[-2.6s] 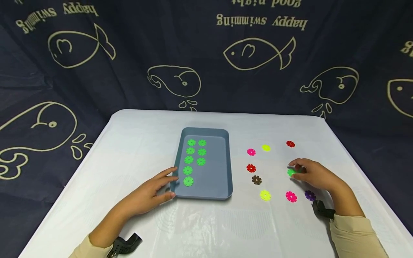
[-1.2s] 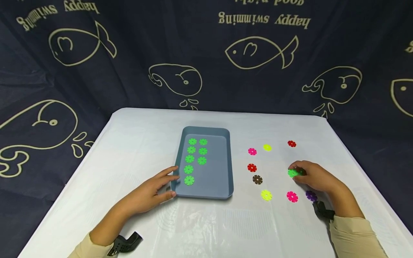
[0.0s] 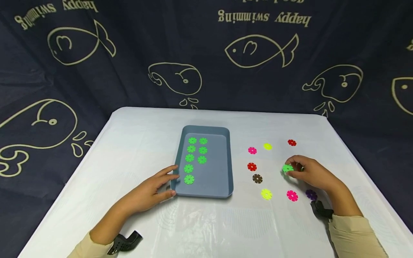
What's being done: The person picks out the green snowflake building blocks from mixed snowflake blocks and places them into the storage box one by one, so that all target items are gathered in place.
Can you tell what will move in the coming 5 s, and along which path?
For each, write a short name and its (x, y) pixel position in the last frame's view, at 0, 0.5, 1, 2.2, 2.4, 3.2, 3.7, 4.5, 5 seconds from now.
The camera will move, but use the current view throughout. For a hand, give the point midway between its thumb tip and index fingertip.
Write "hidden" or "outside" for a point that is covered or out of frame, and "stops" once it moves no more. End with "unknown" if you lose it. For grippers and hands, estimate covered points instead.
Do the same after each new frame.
green snowflake block: (288, 168) (281, 165) (261, 159) (224, 160) (219, 161) (206, 165) (202, 169) stops
right hand: (289, 171) (281, 168) (262, 162) (224, 164) (219, 164) (205, 168) (200, 171) stops

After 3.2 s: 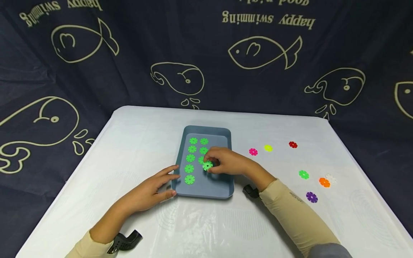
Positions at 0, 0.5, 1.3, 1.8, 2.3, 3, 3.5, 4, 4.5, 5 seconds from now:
right hand: (206, 169) (202, 171) (201, 173) (202, 170) (211, 165) (252, 158) (290, 163) (305, 170) (305, 176) (305, 177)

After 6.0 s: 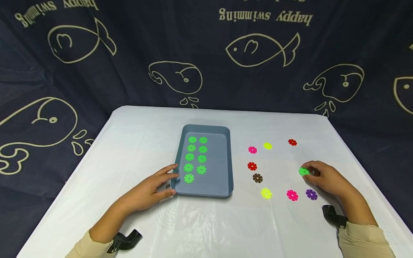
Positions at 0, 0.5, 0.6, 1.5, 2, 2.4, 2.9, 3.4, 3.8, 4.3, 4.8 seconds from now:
green snowflake block: (304, 171) (304, 171) (304, 171) (293, 167) (279, 164) (270, 161) (258, 162) (247, 160) (234, 161) (219, 165) (208, 170)
right hand: (305, 174) (306, 174) (306, 173) (293, 170) (280, 167) (270, 164) (259, 166) (248, 164) (234, 164) (218, 169) (207, 174)

